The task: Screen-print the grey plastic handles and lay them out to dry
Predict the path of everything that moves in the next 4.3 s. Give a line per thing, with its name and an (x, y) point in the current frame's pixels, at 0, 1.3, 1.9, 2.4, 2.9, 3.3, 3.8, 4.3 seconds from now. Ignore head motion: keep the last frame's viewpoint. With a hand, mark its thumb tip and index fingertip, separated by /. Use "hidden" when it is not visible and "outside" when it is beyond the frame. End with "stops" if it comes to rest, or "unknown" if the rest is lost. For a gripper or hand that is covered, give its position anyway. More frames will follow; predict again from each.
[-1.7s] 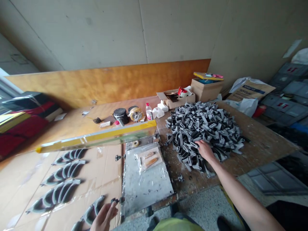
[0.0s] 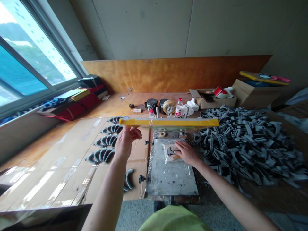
screen printing frame with green mesh: (167, 125) (166, 167) (166, 167) (166, 166) (166, 166) (167, 166) (167, 166) (169, 132)
small flat squeegee: hidden (174, 134) (170, 146) (174, 142) (172, 151) (174, 149) (173, 135) (173, 122)
left hand: (127, 123)/(138, 131) (143, 171)/(143, 165) (144, 171)/(144, 166) (145, 171)/(144, 166) (145, 171)/(144, 167) (145, 172)/(144, 167) (144, 171)/(142, 165) (130, 130)/(139, 131)
right hand: (176, 152)/(174, 144) (173, 137)/(173, 137) (173, 148)/(171, 149) (173, 144)/(174, 144) (175, 153)/(173, 155) (175, 150)/(173, 152) (172, 140)/(168, 132) (189, 136)/(188, 134)

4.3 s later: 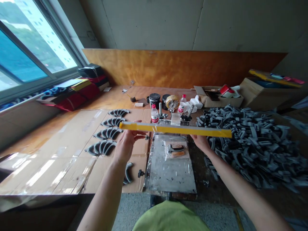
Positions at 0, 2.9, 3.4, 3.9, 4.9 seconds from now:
screen printing frame with green mesh: (174, 130) (174, 120) stops
clear bottle with red cap and label: (154, 115) (154, 115) (153, 113) (157, 123) (168, 153)
white tissue: hidden (197, 124) (197, 132) (196, 143) (188, 151)
left hand: (131, 125)/(140, 126) (150, 119)/(149, 119) (162, 109)/(161, 108) unknown
right hand: (191, 133)/(190, 132) (201, 122)/(201, 122) unknown

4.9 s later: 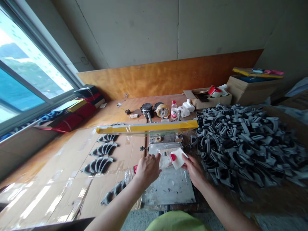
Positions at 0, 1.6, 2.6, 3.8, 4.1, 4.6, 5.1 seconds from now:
grey curved plastic handle: (170, 155) (170, 155) (169, 153) (149, 176) (147, 175) (156, 173) (153, 171)
clear bottle with red cap and label: (161, 162) (145, 125) stops
white tissue: (179, 158) (184, 153) (192, 155) (168, 154) (155, 165) (157, 158) (159, 158)
right hand: (182, 154)/(177, 154) (185, 151)/(186, 151) (195, 152)/(194, 151) (172, 153)/(171, 152) (163, 167)/(154, 166) (160, 161)/(158, 165) (167, 160)/(161, 163)

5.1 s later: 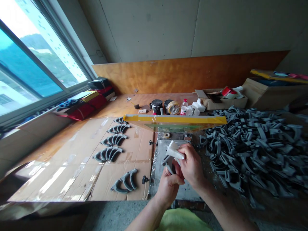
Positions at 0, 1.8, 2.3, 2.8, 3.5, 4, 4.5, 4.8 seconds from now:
screen printing frame with green mesh: (173, 123) (173, 123) (173, 123) (173, 123) (171, 168) stops
grey curved plastic handle: hidden (225, 124) (179, 154) (176, 154) hidden hidden hidden hidden
small flat squeegee: (177, 122) (177, 122) hidden hidden (178, 136) (176, 151) (175, 150) (179, 144)
white tissue: (174, 152) (192, 122) hidden hidden hidden hidden hidden hidden
right hand: (183, 155)/(178, 158) (224, 125)/(221, 124) (181, 156)/(178, 153) (171, 161)/(168, 151) (178, 139)/(177, 137) (181, 153)/(177, 154) (179, 152)/(177, 154) (178, 148)/(175, 146)

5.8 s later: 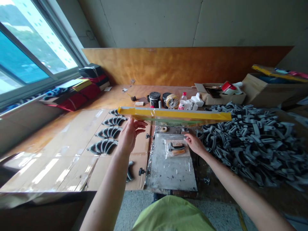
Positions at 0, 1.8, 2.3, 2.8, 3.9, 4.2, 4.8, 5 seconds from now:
grey curved plastic handle: (177, 147) (177, 147) (177, 147) (171, 149) (166, 150) (158, 155) (167, 150) (167, 148)
white tissue: hidden hidden (197, 137) (168, 147) (199, 144) (190, 144) (175, 146) (175, 145)

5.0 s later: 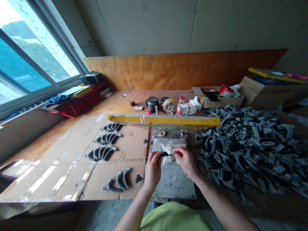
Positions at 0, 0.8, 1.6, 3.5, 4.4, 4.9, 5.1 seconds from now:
screen printing frame with green mesh: (165, 123) (165, 123) (165, 123) (165, 123) (166, 162) (163, 163) (163, 162)
grey curved plastic handle: (164, 154) (167, 160) (171, 166) (199, 154) hidden hidden hidden
white tissue: (170, 151) hidden (172, 158) (216, 150) hidden hidden hidden
left hand: (160, 157)/(163, 152) (166, 164)/(161, 164) (181, 177)/(178, 171) (209, 157)/(203, 153) (122, 174)/(129, 180) (121, 178)/(130, 184) (121, 178)/(130, 183)

